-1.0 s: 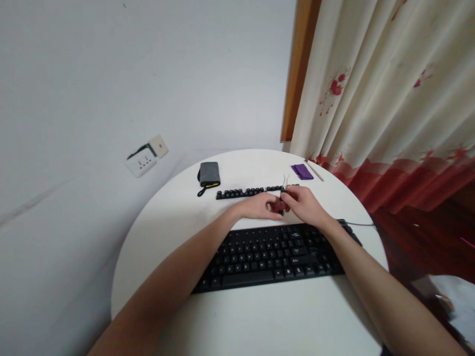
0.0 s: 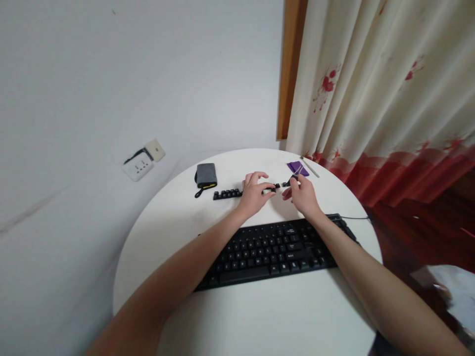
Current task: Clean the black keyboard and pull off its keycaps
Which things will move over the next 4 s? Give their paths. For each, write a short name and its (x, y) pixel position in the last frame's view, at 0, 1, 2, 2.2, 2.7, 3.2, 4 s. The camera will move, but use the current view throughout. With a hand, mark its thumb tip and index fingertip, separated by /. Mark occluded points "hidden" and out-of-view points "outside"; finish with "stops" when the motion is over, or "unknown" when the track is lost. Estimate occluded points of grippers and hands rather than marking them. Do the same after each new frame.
black wire keycap puller: (293, 178) (293, 177) (293, 177) (293, 177) (292, 178) (283, 185) (280, 214)
left hand: (274, 193)/(274, 189) (269, 196)/(267, 182) (267, 194)/(264, 180) (266, 194)/(264, 180) (265, 193)/(264, 180) (272, 198)/(276, 193) (275, 210)/(277, 213)
right hand: (289, 179)/(289, 184) (289, 177)/(289, 183) (288, 177)/(290, 184) (288, 177)/(289, 184) (288, 179)/(289, 184) (281, 190)/(285, 198) (281, 220)/(286, 226)

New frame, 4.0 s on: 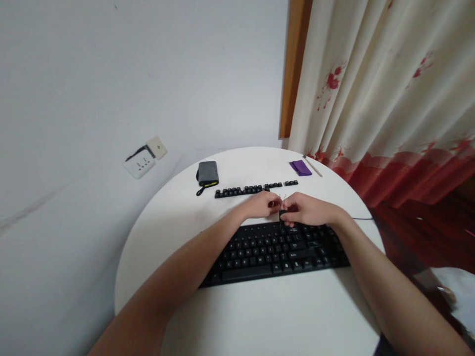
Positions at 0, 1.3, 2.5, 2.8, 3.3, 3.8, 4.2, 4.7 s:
black wire keycap puller: (283, 213) (291, 181) (299, 177) stops
small black keycap: (281, 223) (281, 195) (274, 194) (273, 193) (272, 192) hidden hidden hidden
left hand: (277, 209)/(279, 212) (281, 199)/(285, 183) (275, 197)/(275, 184) (274, 196)/(274, 189) (268, 197)/(276, 200) (264, 199)/(277, 195) stops
right hand: (284, 219)/(289, 225) (286, 183)/(287, 186) (295, 180)/(295, 183) stops

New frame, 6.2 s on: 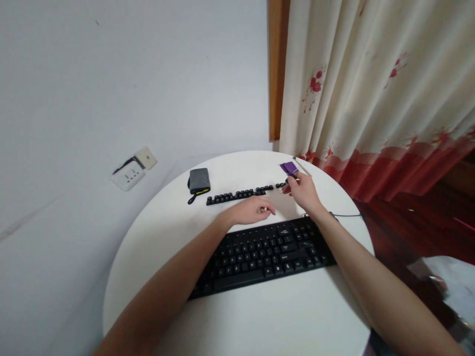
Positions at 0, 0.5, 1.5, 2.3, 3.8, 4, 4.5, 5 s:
black wire keycap puller: (291, 178) (290, 178) (300, 191) (291, 221) (295, 201) (288, 182) (290, 187) (301, 181)
wide black keycap: hidden hidden (284, 232) (284, 232) (283, 211) (276, 194) (273, 195) (271, 204)
left hand: (269, 213)/(277, 217) (283, 237)/(293, 233) (277, 222)/(283, 227) (275, 222)/(283, 225) (282, 221)/(289, 213) (275, 201)/(280, 195) (273, 198)/(276, 193) (271, 206)/(271, 203)
right hand: (288, 178)/(286, 181) (287, 180)/(285, 183) (299, 192)/(299, 201) (289, 221)/(295, 238) (290, 201)/(296, 215) (282, 184)/(283, 195) (285, 185)/(281, 191) (299, 179)/(292, 186)

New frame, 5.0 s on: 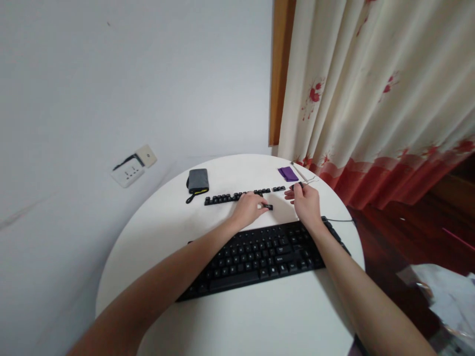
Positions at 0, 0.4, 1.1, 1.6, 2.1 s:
wide black keycap: (268, 207) (268, 197) (267, 194) stops
left hand: (268, 208)/(268, 206) (267, 200)/(267, 199) (270, 195)/(270, 195) stops

